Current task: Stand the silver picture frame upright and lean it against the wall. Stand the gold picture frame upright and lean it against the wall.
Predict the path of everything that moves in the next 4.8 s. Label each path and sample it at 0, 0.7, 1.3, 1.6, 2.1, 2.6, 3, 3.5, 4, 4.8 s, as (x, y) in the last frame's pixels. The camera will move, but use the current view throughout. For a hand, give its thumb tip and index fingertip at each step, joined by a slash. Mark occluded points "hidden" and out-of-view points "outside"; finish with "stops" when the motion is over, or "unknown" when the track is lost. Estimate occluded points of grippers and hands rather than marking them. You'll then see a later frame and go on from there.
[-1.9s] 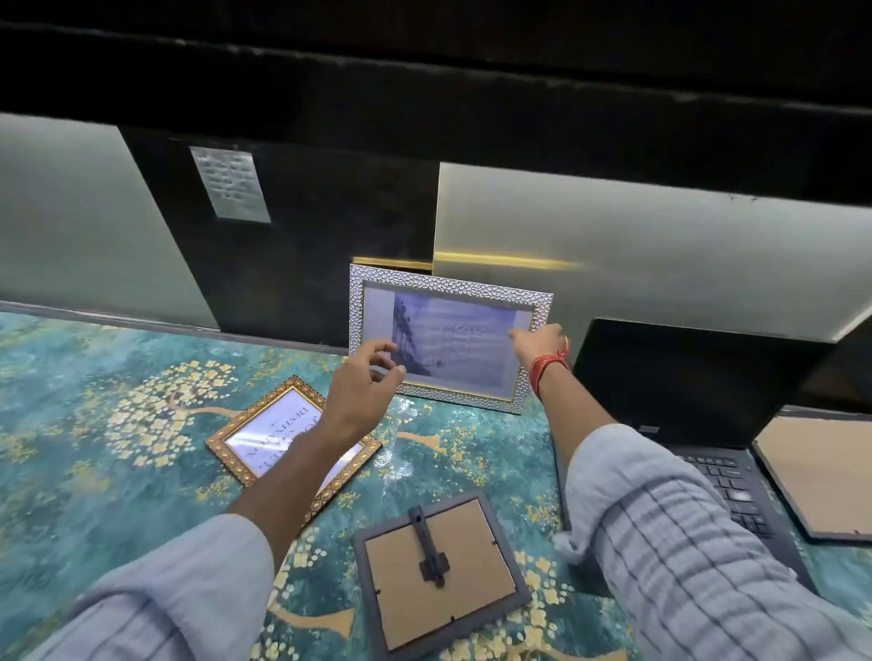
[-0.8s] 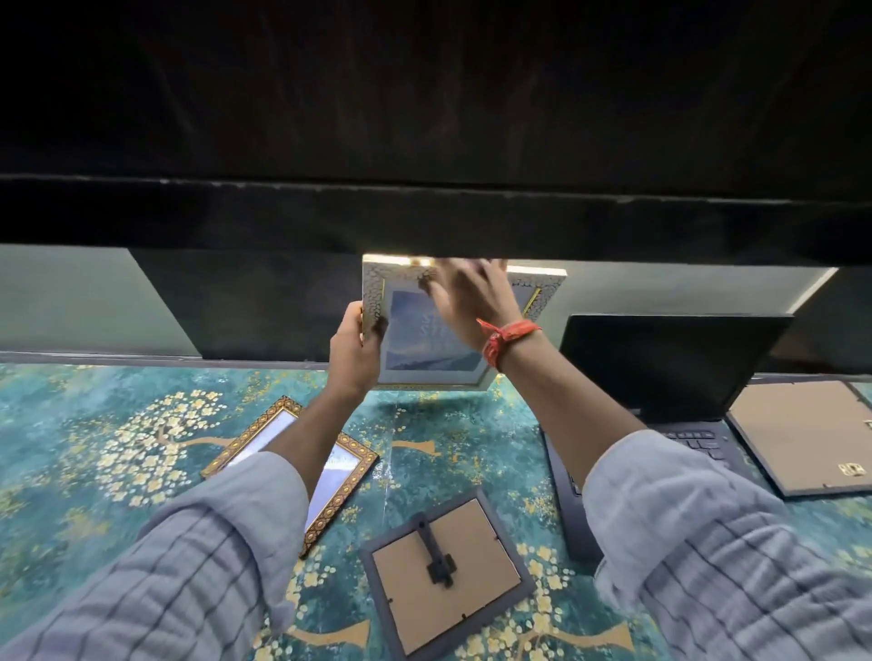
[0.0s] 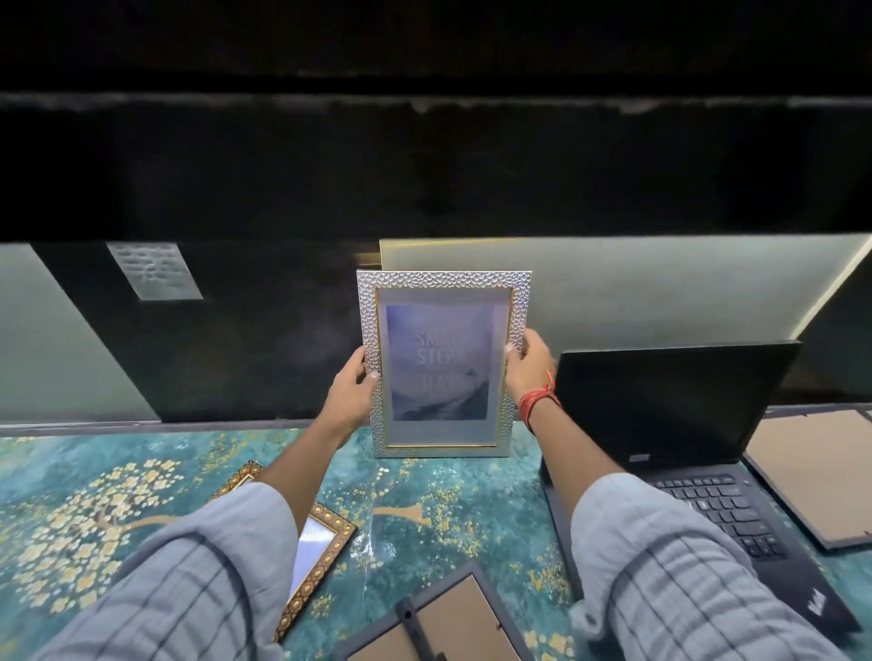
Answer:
gold picture frame: (302, 545) (302, 545) (302, 545) (302, 545) (269, 561) (247, 492) (259, 475) (300, 419) (313, 400) (309, 394)
left hand: (378, 371)/(386, 348) (388, 382)/(353, 361) (252, 489)/(237, 476) (200, 582)/(180, 583) (239, 640)/(187, 585) (199, 523)/(158, 469) (198, 479)/(207, 466) (230, 425)/(233, 414) (254, 398)/(260, 387) (288, 510)/(264, 472)
right hand: (512, 346)/(507, 338) (499, 362)/(544, 335) (363, 438)/(387, 410) (315, 522)/(334, 489) (318, 560)/(342, 518) (270, 465)/(254, 444) (205, 439)/(183, 411) (337, 435)/(353, 416) (333, 426)/(358, 406) (326, 517)/(349, 484)

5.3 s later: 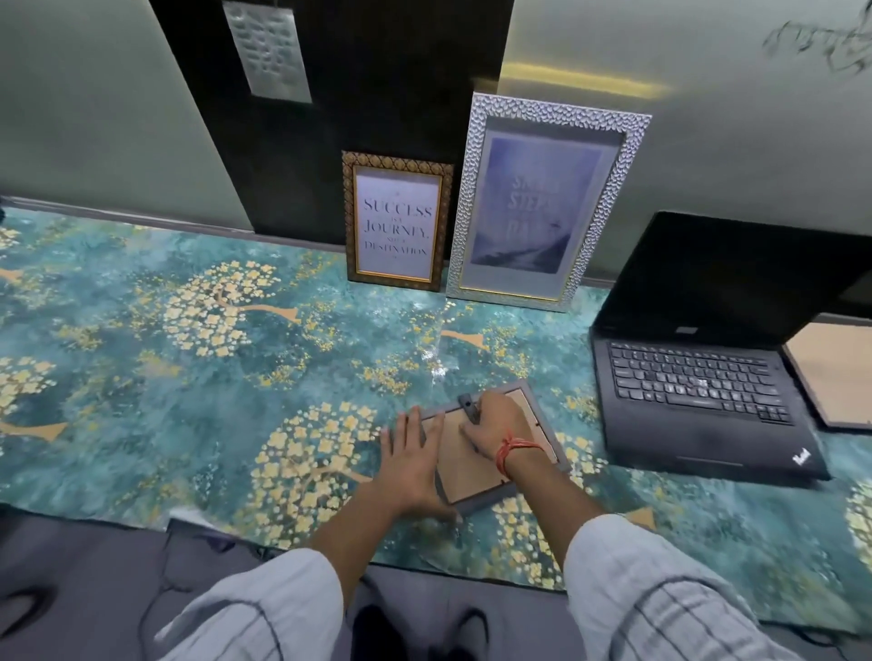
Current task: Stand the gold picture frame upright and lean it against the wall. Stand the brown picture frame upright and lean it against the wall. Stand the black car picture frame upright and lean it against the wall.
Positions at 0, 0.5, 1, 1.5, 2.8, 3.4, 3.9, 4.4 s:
brown "Great Things" picture frame: (480, 452) (476, 443) (478, 390) (470, 366) (456, 362) (440, 350) stops
left hand: (462, 517)/(434, 411) (466, 500)/(446, 413) (434, 398)/(443, 386) (432, 356)/(433, 360) (412, 318)/(450, 350) (382, 295)/(384, 304) (843, 291)/(803, 246) outside
right hand: (466, 421)/(479, 420) (475, 402)/(483, 395) (471, 367)/(483, 362) (453, 346)/(464, 350) (510, 294)/(498, 322) (513, 306)/(530, 306) outside outside

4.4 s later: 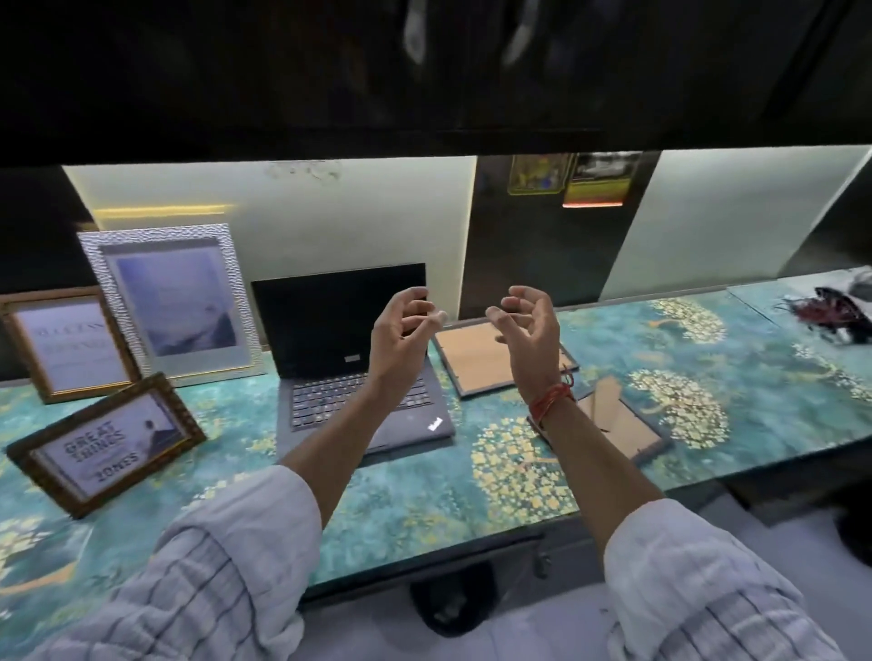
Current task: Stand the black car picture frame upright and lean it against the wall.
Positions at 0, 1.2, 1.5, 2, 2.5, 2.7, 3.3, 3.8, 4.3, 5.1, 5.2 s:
black car picture frame: (488, 356) (488, 356) (496, 355) (500, 347) (513, 325) (516, 333) (500, 314) (509, 320) (505, 302) (495, 295) (495, 294)
left hand: (443, 314)/(429, 294) (498, 386)/(484, 385) (488, 395)/(469, 390) (486, 387)/(477, 380) (482, 352)/(461, 342) (465, 332)/(440, 324) (452, 305)/(454, 309) (468, 305)/(439, 305) (468, 328)/(442, 300) (454, 327)/(435, 294) (455, 327)/(435, 294)
right hand: (491, 308)/(508, 295) (534, 373)/(528, 359) (525, 376)/(516, 363) (526, 364)/(523, 358) (528, 274)/(526, 280) (534, 274)/(528, 278) (563, 290)/(576, 286) (577, 300)/(568, 306) (558, 303)/(552, 297) (543, 300)/(547, 281) (539, 300)/(549, 281)

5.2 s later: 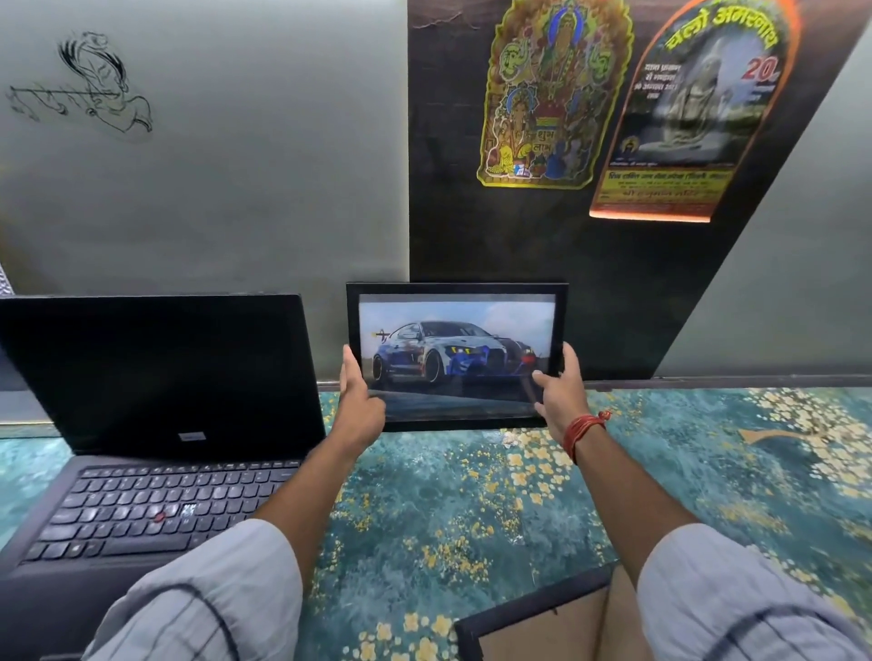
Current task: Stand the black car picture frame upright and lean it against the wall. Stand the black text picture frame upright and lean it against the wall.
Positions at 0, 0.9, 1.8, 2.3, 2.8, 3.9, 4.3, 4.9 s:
black "Stay Focused" picture frame: (552, 624) outside outside (549, 609) (526, 564) (527, 546) (531, 546) (523, 538)
left hand: (369, 407)/(346, 346) outside/(543, 653) outside (460, 658)/(475, 624) (430, 530)/(442, 511) (535, 522)/(461, 469) (507, 550)/(462, 522) (474, 456)/(485, 455)
right hand: (536, 376)/(560, 343) (601, 619)/(634, 552) (629, 595)/(637, 619) (577, 544)/(580, 536) (577, 540)/(561, 480) (586, 599)/(559, 559) (610, 569)/(608, 586) (566, 545)/(556, 546)

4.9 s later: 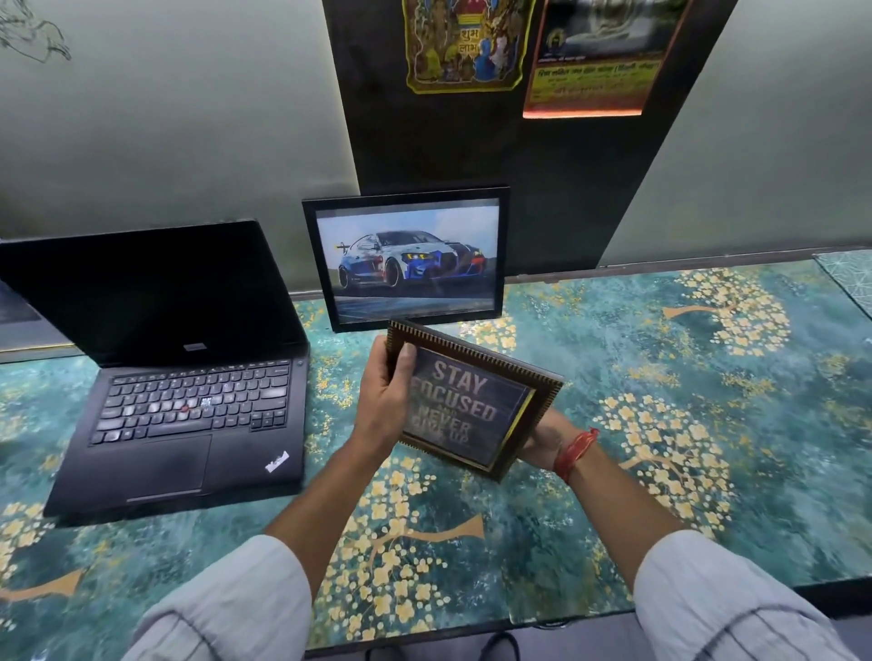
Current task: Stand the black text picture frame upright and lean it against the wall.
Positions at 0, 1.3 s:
black "Stay Focused" picture frame: (461, 401) (465, 364)
left hand: (411, 346)/(420, 344) (405, 370)/(404, 337)
right hand: (490, 403)/(476, 403) (538, 338)/(505, 352)

